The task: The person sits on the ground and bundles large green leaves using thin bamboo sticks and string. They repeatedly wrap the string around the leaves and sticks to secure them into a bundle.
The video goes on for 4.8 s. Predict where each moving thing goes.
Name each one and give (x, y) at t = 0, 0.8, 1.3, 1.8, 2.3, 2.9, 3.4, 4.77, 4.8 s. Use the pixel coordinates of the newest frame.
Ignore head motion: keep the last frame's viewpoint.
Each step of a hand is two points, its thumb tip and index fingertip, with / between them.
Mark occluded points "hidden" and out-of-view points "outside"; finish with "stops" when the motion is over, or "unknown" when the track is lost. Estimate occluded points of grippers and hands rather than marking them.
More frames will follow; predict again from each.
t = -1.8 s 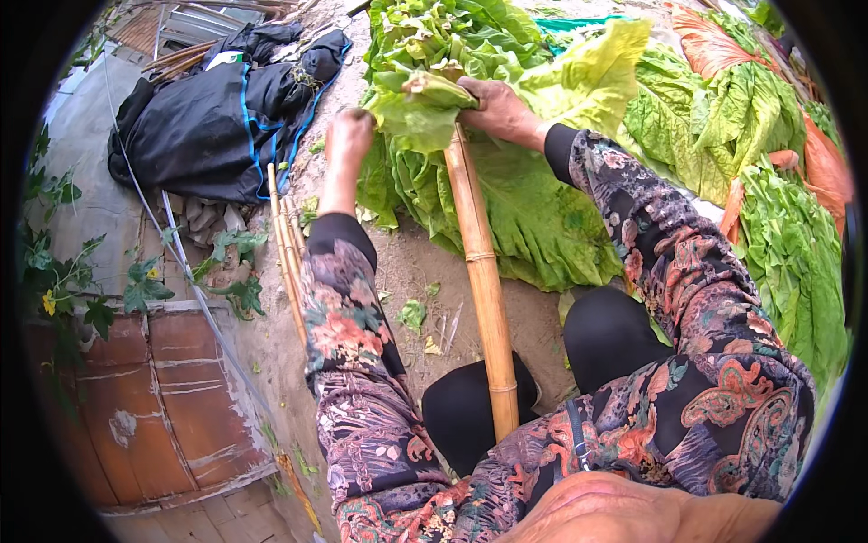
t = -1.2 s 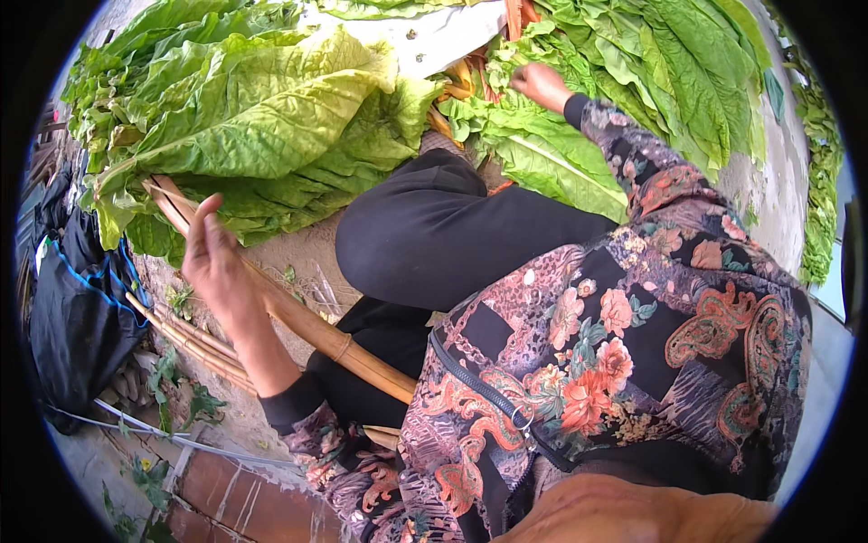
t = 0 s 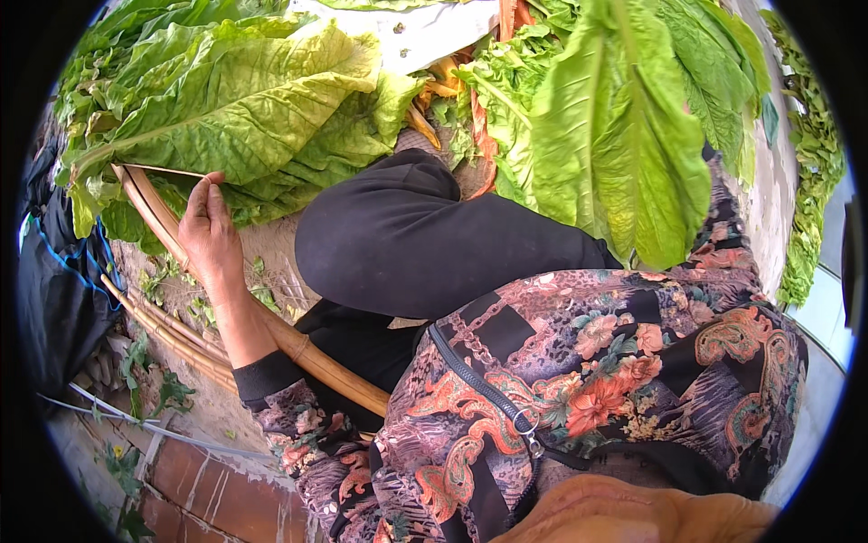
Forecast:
thin pale string: (165, 170) (135, 168) (113, 259) hidden hidden (156, 197) (148, 206) (155, 189) (160, 192)
bunch of green leaves: (621, 129) (326, 129) (283, 123) (243, 196) (262, 191) (293, 149) stops
bunch of green leaves: hidden hidden hidden hidden hidden (636, 119) (711, 134) (364, 143) (369, 137)
left hand: (213, 187)/(218, 175) (247, 150)/(235, 133) (171, 316)/(165, 296) (187, 254)/(186, 250) (204, 222)/(204, 210) (187, 216)/(176, 207) (177, 225)/(168, 219) (246, 185)/(215, 181) (239, 195)/(212, 193)
right hand: (627, 58)/(613, 57) (310, 86)/(284, 73) (276, 87)/(266, 78) (192, 197)/(189, 197) (186, 187)/(169, 155) (514, 116)/(516, 108) (649, 55)/(654, 39) (345, 158)/(309, 126) (344, 148)/(313, 126)

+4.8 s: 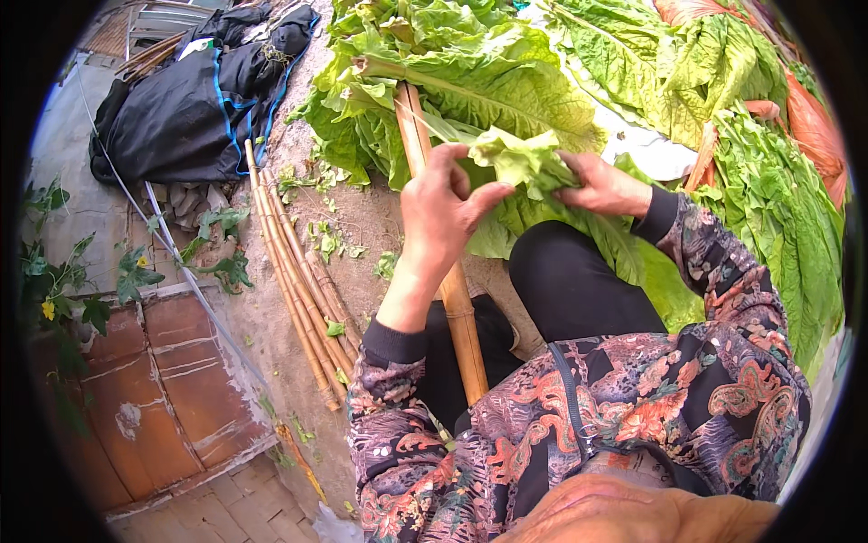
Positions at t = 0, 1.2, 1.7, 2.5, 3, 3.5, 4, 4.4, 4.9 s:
thin pale string: (429, 126) hidden (407, 148) (405, 159) (405, 166) (411, 154) (417, 143) (403, 144) (402, 146)
bunch of green leaves: (570, 204) (492, 123) stops
bunch of green leaves: hidden (717, 275) (690, 284) (561, 166) (540, 192) (495, 193) (521, 197) stops
left hand: (485, 175)/(464, 159) (407, 180)/(420, 179) (428, 174)/(436, 173) (472, 171)/(443, 137) (403, 219)/(411, 212) (358, 117)/(356, 116) (433, 166)/(427, 158) (417, 167)/(409, 160) (416, 166)/(407, 158)
right hand: (557, 199)/(541, 170) (640, 210)/(642, 208) (710, 238)/(717, 242) (502, 178)/(506, 134) (536, 194)/(527, 174) (441, 155)/(431, 150) (607, 189)/(609, 188) (703, 233)/(705, 228) (707, 259)/(709, 249)

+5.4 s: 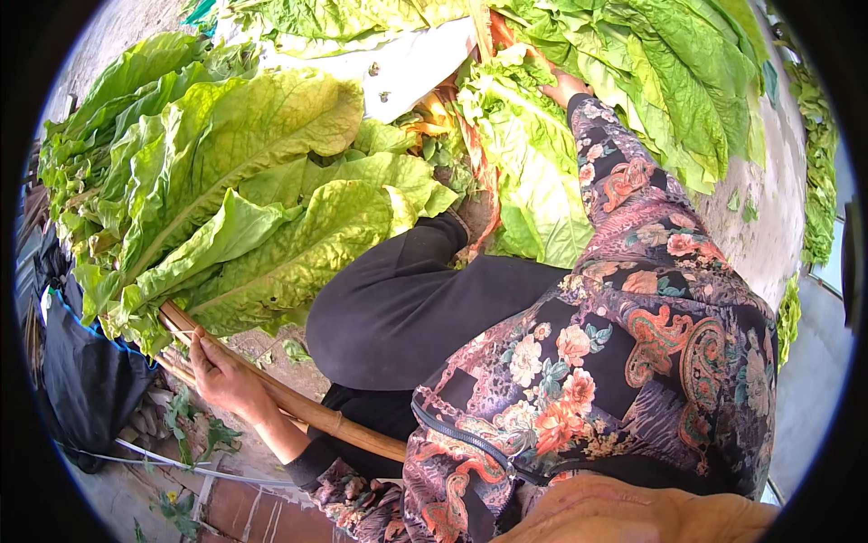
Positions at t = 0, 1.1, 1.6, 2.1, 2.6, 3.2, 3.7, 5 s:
thin pale string: (182, 333) (187, 331) (191, 310) hidden hidden (210, 336) (208, 332) hidden
bunch of green leaves: hidden hidden (575, 39) (199, 70) (252, 184) (236, 207) stops
bunch of green leaves: hidden hidden hidden hidden hidden (527, 183) (537, 168) (293, 246)
left hand: (202, 338)/(196, 329) (209, 337)/(201, 327) (215, 311)/(208, 303) (159, 298)/(156, 291) (212, 321)/(218, 317) (245, 338)/(252, 332) (244, 334)/(251, 328) (191, 346)/(190, 339)
right hand: (541, 90)/(555, 74) (566, 80)/(562, 73) (575, 66)/(582, 51) (185, 243)/(181, 247) (200, 270)/(191, 246) (515, 110)/(528, 87) (526, 67)/(534, 62) (209, 295)/(206, 290)

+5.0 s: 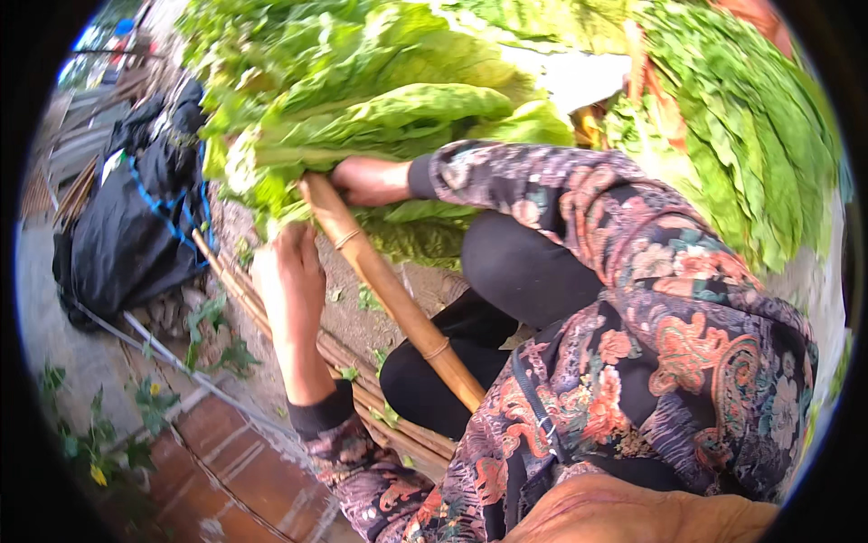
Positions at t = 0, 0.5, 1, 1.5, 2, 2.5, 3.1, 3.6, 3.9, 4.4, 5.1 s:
thin pale string: hidden hidden hidden hidden hidden hidden hidden hidden (337, 212) (298, 258) hidden
bunch of green leaves: (427, 197) (464, 186) (464, 186) (464, 186) (464, 186) (464, 186) (464, 186) (464, 186) (464, 186) (464, 186) hidden
bunch of green leaves: hidden (625, 241) (675, 209) (631, 232) (630, 215) (621, 205) (637, 219) (604, 212) (641, 187) (498, 229) (395, 231)
left hand: (306, 232)/(306, 227) (344, 251)/(329, 231) (325, 258)/(312, 240) (335, 244)/(322, 226) (343, 234)/(324, 218) (346, 216)/(336, 204) (360, 191)/(352, 188) (355, 222)/(340, 212) (382, 211)/(372, 200) (351, 258)/(346, 250) (258, 244)/(264, 235)
right hand: (334, 202)/(330, 198) (607, 146)/(627, 135) (686, 104)/(674, 100) (634, 164)/(643, 158) (639, 158)/(643, 152) (637, 183)/(642, 177) (658, 166)/(669, 155) (597, 205)/(602, 192) (630, 105)/(636, 81) (441, 158)/(443, 122) (353, 251)/(322, 232)

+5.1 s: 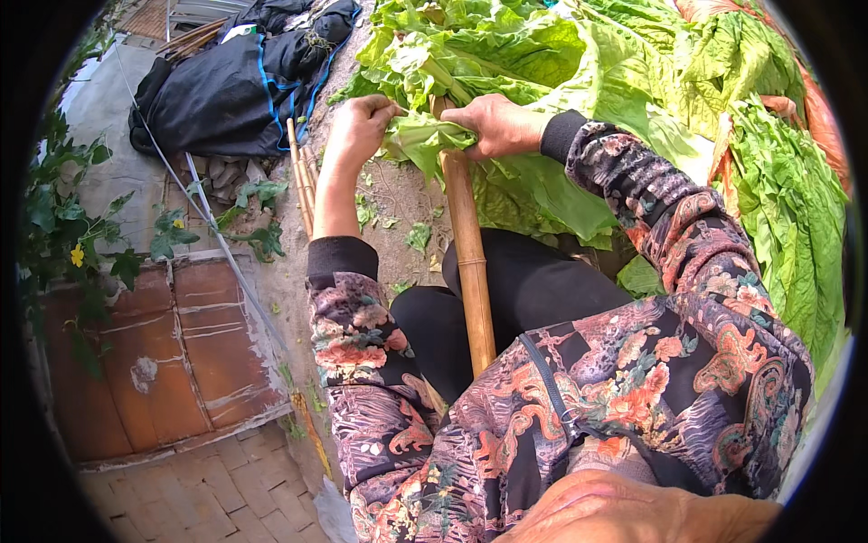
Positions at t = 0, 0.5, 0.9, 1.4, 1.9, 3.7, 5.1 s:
thin pale string: hidden hidden (405, 134) hidden hidden (495, 166) (490, 159)
bunch of green leaves: (529, 129) (582, 170) (560, 179) (560, 179) (560, 179) hidden hidden
bunch of green leaves: hidden hidden hidden hidden (678, 274) (575, 162) (569, 171)
bunch of green leaves: hidden hidden hidden hidden hidden (732, 244) (679, 274)
left hand: (394, 104)/(400, 104) (395, 124)/(400, 119) (393, 154)/(403, 150) (470, 137)/(481, 137) (464, 139)/(474, 140) (516, 197)/(521, 191) (505, 189)/(509, 183)
right hand: (465, 156)/(447, 128) (458, 171)/(476, 134) (575, 174)/(578, 161) (671, 248)/(674, 245) (689, 239)/(696, 235) (509, 168)/(509, 165) (672, 243)/(677, 229)

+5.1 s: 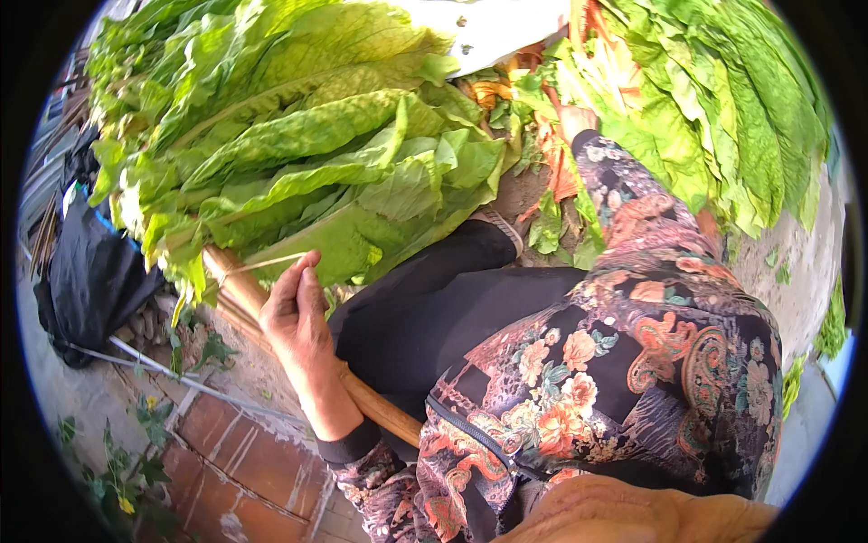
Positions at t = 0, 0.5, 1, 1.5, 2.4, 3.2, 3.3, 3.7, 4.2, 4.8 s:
thin pale string: (269, 262) (248, 275) (235, 284) (270, 297) (264, 275) (291, 284) (281, 287) hidden hidden hidden
bunch of green leaves: (576, 156) (284, 133) (396, 136) (333, 144) stops
bunch of green leaves: hidden hidden hidden hidden (587, 138) (370, 203) (362, 218) (417, 135) (429, 208) (429, 208)
left hand: (303, 282)/(305, 264) (213, 252)/(211, 243) (245, 299)/(252, 294) (309, 312)/(311, 298) (297, 283)/(300, 269) (303, 316)/(307, 311) (282, 310)/(287, 303) (248, 267)/(249, 256) (250, 283)/(242, 258) (245, 284)/(232, 261)
right hand: (553, 123)/(552, 105) (258, 191)/(228, 200) (308, 251)/(275, 204) (558, 95)/(566, 82) (577, 86)/(587, 81) (296, 246)/(290, 235) (284, 262)/(274, 259) (256, 236)/(230, 215) (572, 99)/(580, 91) (595, 83)/(593, 79)

